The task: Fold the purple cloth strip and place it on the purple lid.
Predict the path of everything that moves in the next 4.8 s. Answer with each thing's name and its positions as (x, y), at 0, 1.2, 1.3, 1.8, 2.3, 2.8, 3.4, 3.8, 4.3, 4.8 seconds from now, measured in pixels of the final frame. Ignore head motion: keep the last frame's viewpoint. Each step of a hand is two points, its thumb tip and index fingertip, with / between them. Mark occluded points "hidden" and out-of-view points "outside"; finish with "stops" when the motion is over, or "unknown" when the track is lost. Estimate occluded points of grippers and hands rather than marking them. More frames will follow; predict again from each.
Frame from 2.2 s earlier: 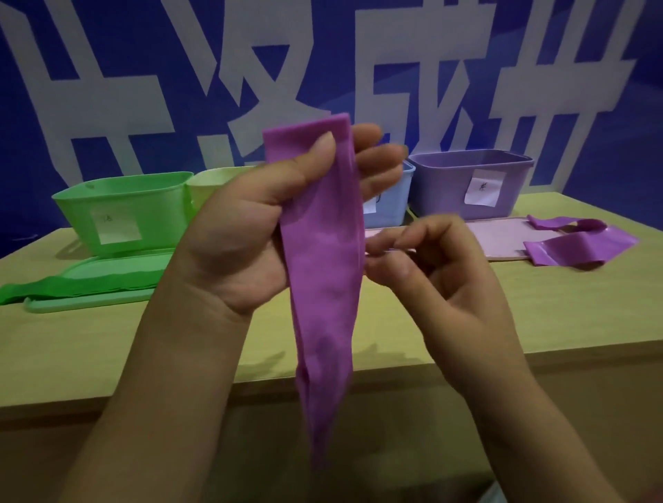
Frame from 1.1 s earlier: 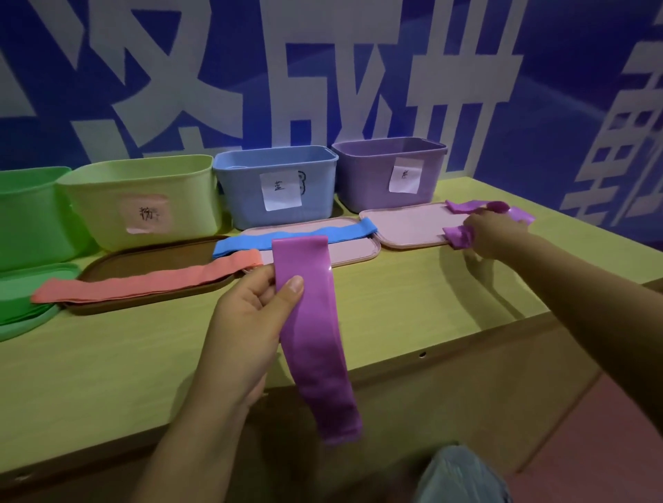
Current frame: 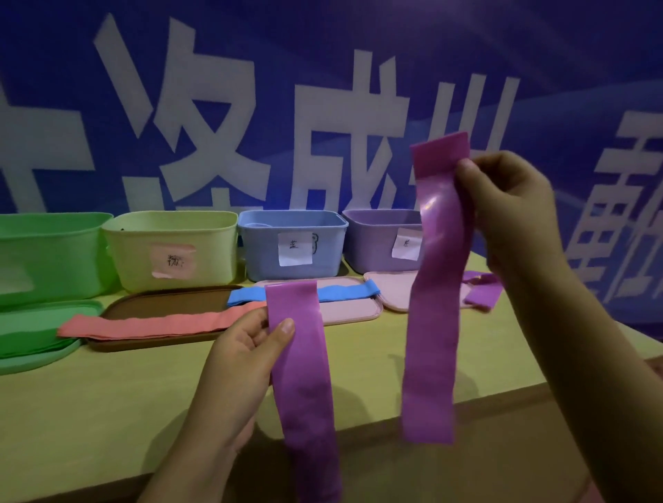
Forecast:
purple cloth strip bundle: (305, 389) (305, 412) (300, 411) (297, 413) (296, 417) (293, 421) (278, 430) (272, 428) (275, 425) (283, 421)
left hand: (295, 321)/(304, 311) (316, 347)/(326, 309) (311, 351)/(316, 309) (283, 348)/(287, 326) (270, 338)/(290, 320) (281, 347)/(286, 326) (276, 357)/(276, 340) (280, 348)/(284, 341) (282, 337)/(283, 327) (283, 358)/(289, 311)
right hand: (463, 163)/(455, 165) (304, 347)/(320, 349) (307, 352)/(312, 350) (307, 353)/(307, 359) (312, 348)/(315, 359) (307, 359)/(312, 364) (288, 366)/(313, 335) (328, 341)/(299, 326) (270, 384)/(293, 337) (304, 341)/(291, 330)

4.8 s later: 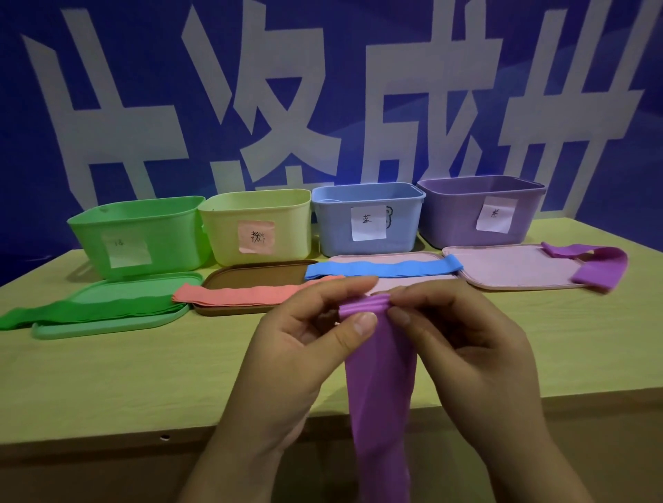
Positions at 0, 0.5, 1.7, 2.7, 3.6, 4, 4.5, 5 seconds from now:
purple cloth strip bundle: (380, 394) (385, 373) (340, 319) (334, 309) (322, 305) (360, 328) (394, 352) (392, 368)
left hand: (376, 331)/(381, 282) (405, 278)/(395, 224) (316, 144)/(338, 135) (293, 148)/(312, 137) (284, 156)/(300, 148) (328, 193)/(348, 184) (379, 245)/(396, 232) (371, 256)/(383, 246)
right hand: (397, 315)/(385, 301) (404, 303)/(409, 286) (347, 398)/(335, 375) (363, 366)/(370, 369) (355, 485)/(356, 468) outside/(387, 472) (555, 295)/(551, 301) (593, 290)/(602, 292)

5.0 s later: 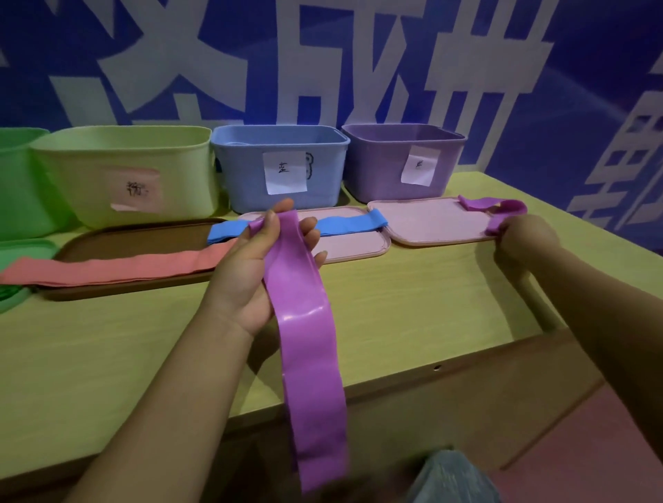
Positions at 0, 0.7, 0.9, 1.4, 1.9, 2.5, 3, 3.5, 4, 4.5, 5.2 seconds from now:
purple cloth strip bundle: (308, 347) (307, 345) (290, 331) (201, 201) (261, 414) (294, 393) (294, 390) (287, 409) (261, 417) (249, 422) (225, 340)
purple cloth strip: (501, 211) (533, 156) (483, 156) hidden (238, 486) hidden hidden hidden hidden hidden hidden
left hand: (281, 213)/(296, 201) (272, 220)/(284, 205) (247, 216)/(259, 201) (242, 188)/(238, 154) (277, 302)/(301, 259) (241, 254)/(310, 253) (234, 259)/(306, 247) (277, 278)/(309, 232) (257, 281)/(305, 248) (292, 284)/(299, 250) (187, 113)/(232, 108)
right hand: (500, 243)/(507, 244) (601, 26)/(577, 21) outside unknown

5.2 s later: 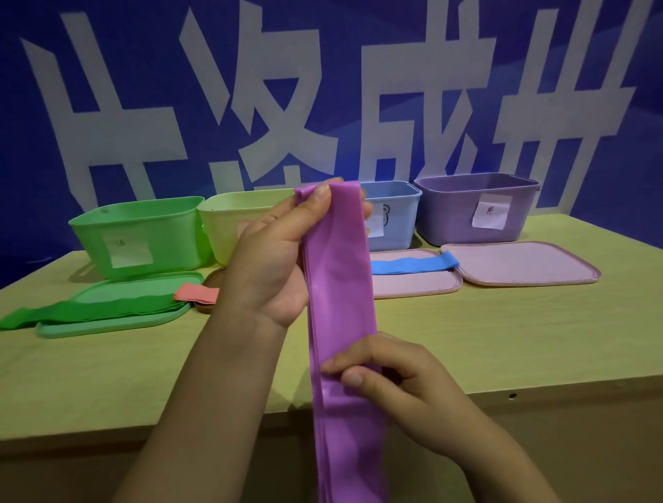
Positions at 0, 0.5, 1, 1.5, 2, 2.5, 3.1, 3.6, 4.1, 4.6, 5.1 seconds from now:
purple cloth strip bundle: (344, 327) (333, 315) (336, 309) (332, 294) (304, 274) (295, 242) (296, 214) (307, 216) (299, 270) (398, 242) (500, 240)
left hand: (332, 194)/(350, 187) (315, 188)/(326, 187) (289, 173)/(302, 170) (283, 163)/(290, 163) (242, 134)/(253, 131) (245, 83)/(264, 80) (263, 52)/(281, 49) (271, 30)/(306, 35) (258, 118)/(277, 121) (313, 203)/(314, 196) (424, 244)/(422, 227)
right hand: (339, 369)/(320, 361) (324, 373)/(314, 360) (342, 357)/(375, 320) (360, 331)/(373, 336) (348, 364)/(359, 381) (331, 352)/(338, 337) (331, 361)/(342, 361) (321, 340)/(341, 351) (330, 369)/(302, 375) (484, 258)/(495, 224) (588, 216)/(620, 196)

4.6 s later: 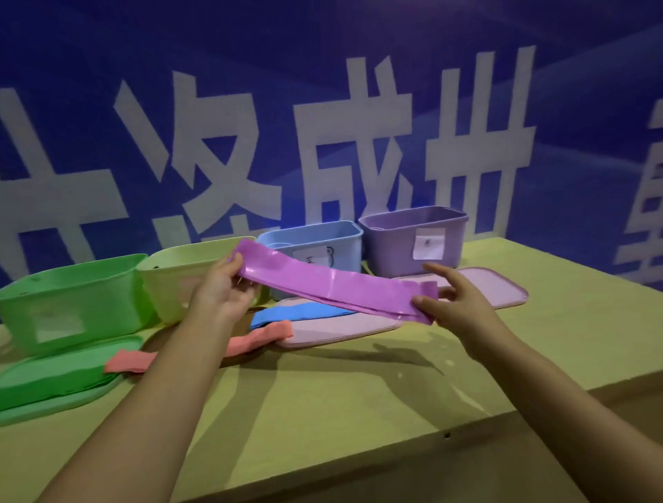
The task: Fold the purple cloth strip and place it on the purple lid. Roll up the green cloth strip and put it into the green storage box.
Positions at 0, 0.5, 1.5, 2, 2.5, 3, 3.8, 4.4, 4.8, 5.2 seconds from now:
purple cloth strip bundle: (334, 287) (438, 270) (451, 291) stops
green cloth strip bundle: (52, 384) (52, 384) (52, 384) (52, 384) (52, 384) (7, 402) outside (237, 373) (316, 430) (321, 458)
left hand: (246, 257)/(246, 250) (364, 284)/(361, 267) (394, 278)/(389, 255) (182, 348)/(174, 319) (83, 371)/(82, 359) (105, 377)/(114, 354) outside (114, 277)/(96, 253) (208, 385)/(214, 369) (225, 415)/(224, 387)
right hand: (411, 296)/(418, 262) (506, 244)/(530, 224) (451, 258)/(459, 239) (219, 320)/(226, 289) (130, 368)/(137, 344) (128, 360)/(135, 354) (86, 356)/(99, 333) (114, 243)/(123, 199) (241, 360)/(238, 347) (259, 391)/(251, 379)

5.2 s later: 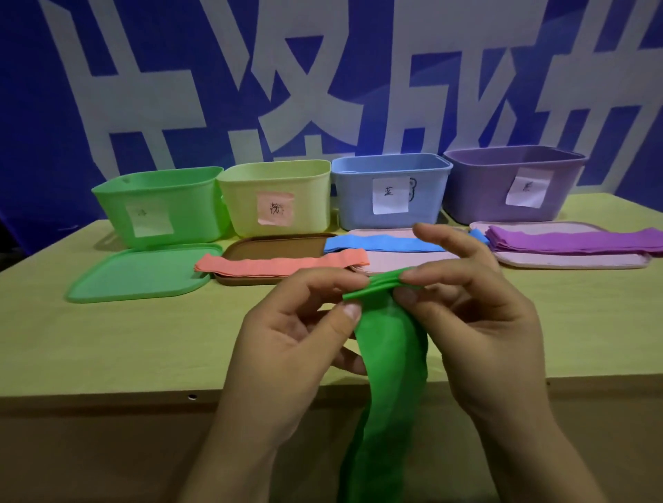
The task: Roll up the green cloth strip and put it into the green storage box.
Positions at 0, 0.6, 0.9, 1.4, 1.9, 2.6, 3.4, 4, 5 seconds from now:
green cloth strip bundle: (392, 379) (382, 380) (360, 369) (357, 373) (361, 366) (360, 371) (361, 385) (358, 378) (354, 391)
left hand: (368, 314)/(373, 285) (348, 309)/(356, 298) (345, 293)/(347, 280) (325, 286)/(345, 280) (347, 289)/(353, 281) (346, 304)/(346, 287) (335, 306)/(356, 291) (337, 296)/(345, 288) (358, 321)/(351, 272)
right hand: (401, 296)/(401, 282) (394, 307)/(394, 299) (390, 297)/(385, 286) (361, 304)/(377, 298) (371, 300)/(382, 297) (377, 305)/(385, 269) (366, 322)/(371, 311) (364, 311)/(365, 305) (364, 328)/(355, 297)

